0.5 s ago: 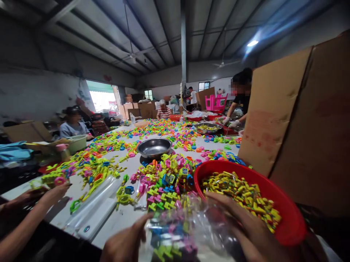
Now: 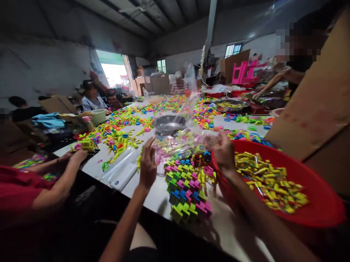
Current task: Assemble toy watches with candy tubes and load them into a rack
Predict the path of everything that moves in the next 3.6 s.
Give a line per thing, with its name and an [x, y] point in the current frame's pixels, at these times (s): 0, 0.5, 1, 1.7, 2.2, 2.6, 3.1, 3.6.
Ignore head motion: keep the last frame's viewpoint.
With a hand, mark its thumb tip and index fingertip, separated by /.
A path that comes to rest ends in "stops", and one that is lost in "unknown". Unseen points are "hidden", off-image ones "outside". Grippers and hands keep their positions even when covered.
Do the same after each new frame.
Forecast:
clear plastic bag: [180, 135] [186, 156] [223, 220] [226, 218] [227, 223] [220, 215] [227, 217] [229, 217]
rack of colorful toy watches: [187, 188] [187, 188] outside outside outside outside outside outside
left hand: [153, 153]/[156, 142] [167, 168]/[172, 165] [198, 238]/[211, 235] [198, 234]/[198, 223] [198, 235]/[195, 228] [196, 255]/[196, 240] [193, 243]/[200, 241] [201, 240]/[204, 238]
right hand: [210, 137]/[206, 131] [197, 167]/[196, 167] outside/[252, 258] [267, 243]/[257, 249] [261, 255]/[255, 259] outside outside outside

